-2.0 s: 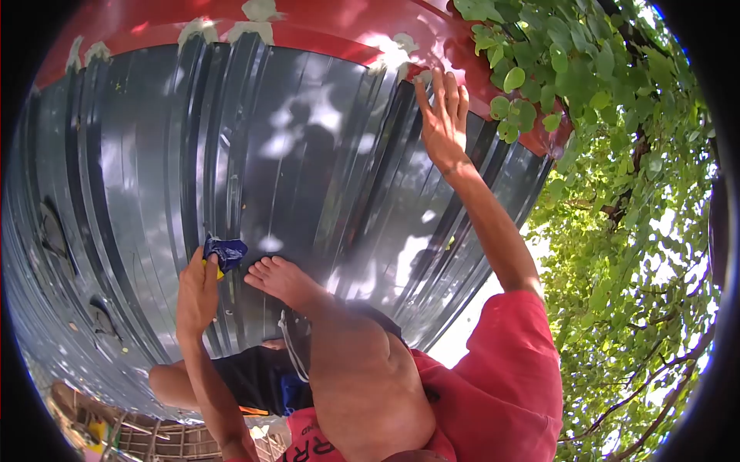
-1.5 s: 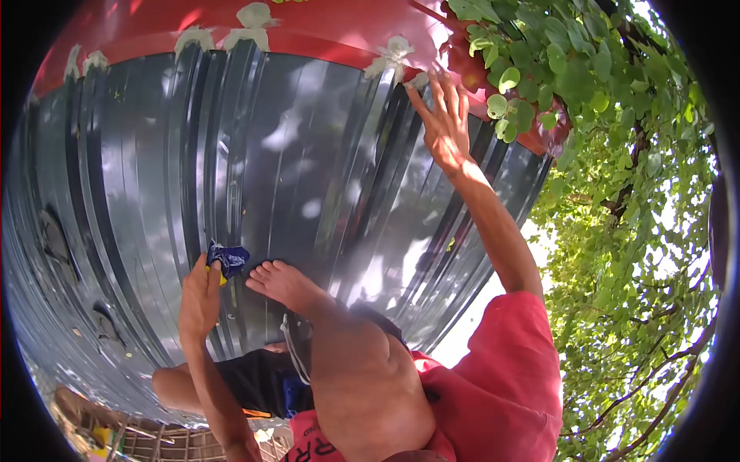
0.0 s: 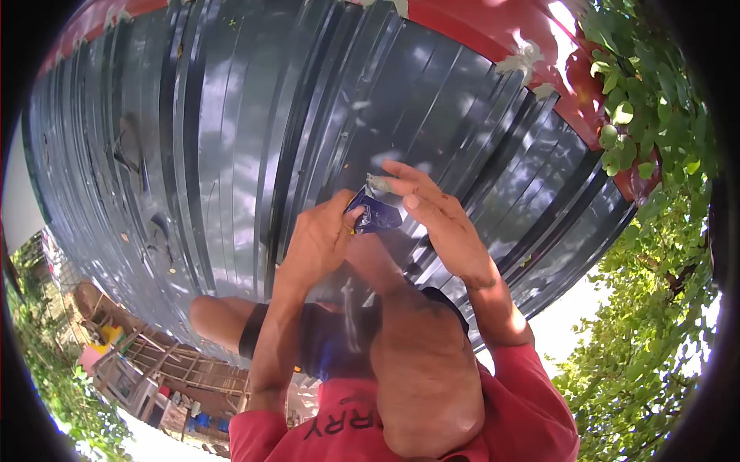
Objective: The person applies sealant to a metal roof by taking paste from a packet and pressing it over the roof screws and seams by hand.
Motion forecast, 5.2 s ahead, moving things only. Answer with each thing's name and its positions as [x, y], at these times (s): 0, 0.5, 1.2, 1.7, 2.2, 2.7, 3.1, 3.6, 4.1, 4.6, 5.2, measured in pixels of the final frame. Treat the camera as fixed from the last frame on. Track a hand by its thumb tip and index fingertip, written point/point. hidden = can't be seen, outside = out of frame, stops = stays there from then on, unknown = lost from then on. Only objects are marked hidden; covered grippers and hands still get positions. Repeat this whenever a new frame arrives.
blue and yellow sealant packet: [375, 213] [385, 213] [345, 223] [344, 220] [342, 217] [354, 214] [327, 221] [330, 220] [331, 216] [324, 221] [331, 223]
left hand: [358, 209]/[353, 206] [366, 209]/[359, 206] [332, 218]/[322, 221] [332, 216]/[323, 219] [330, 214]/[321, 211] [342, 208]/[330, 195] [316, 221]/[310, 212] [316, 217]/[309, 213] [317, 211]/[309, 210] [313, 216]/[305, 216] [320, 218]/[310, 220]
right hand: [407, 200]/[382, 184] [416, 204]/[384, 191] [565, 126]/[564, 101] [562, 130]/[558, 94] [557, 134]/[558, 100] [558, 132]/[559, 103] [566, 134]/[559, 101] [562, 122]/[557, 88] [556, 132]/[557, 95] [564, 140]/[584, 109] [555, 142]/[559, 104]

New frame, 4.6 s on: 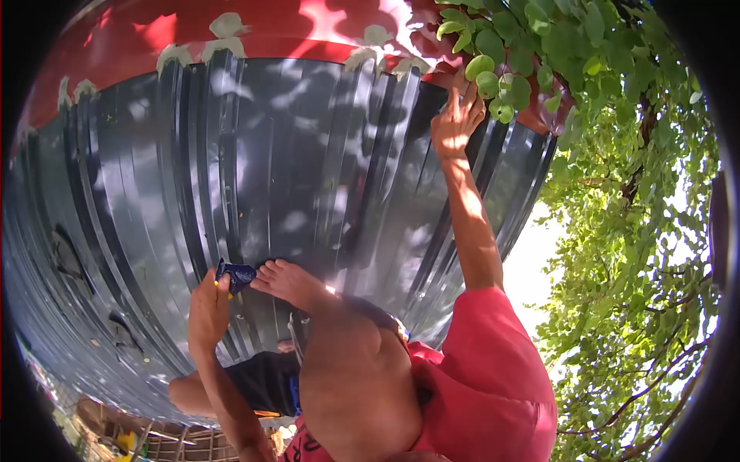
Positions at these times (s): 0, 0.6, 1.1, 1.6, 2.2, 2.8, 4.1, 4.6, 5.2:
blue and yellow sealant packet: [237, 276] [243, 275] [244, 275] [258, 257] [265, 260] [268, 261] hidden [207, 264] [208, 270]
left hand: [225, 275]/[220, 277] [231, 275]/[226, 278] [231, 276]/[226, 279] [243, 259]/[239, 258] [250, 259]/[246, 256] [253, 262]/[247, 265] unknown
right hand: [447, 109]/[456, 70] [438, 114]/[427, 76] [448, 100]/[444, 72] [382, 180]/[380, 139] [284, 254]/[260, 236] [278, 255]/[253, 249] [436, 117]/[426, 83] [432, 114]/[424, 79] [434, 117]/[425, 87]

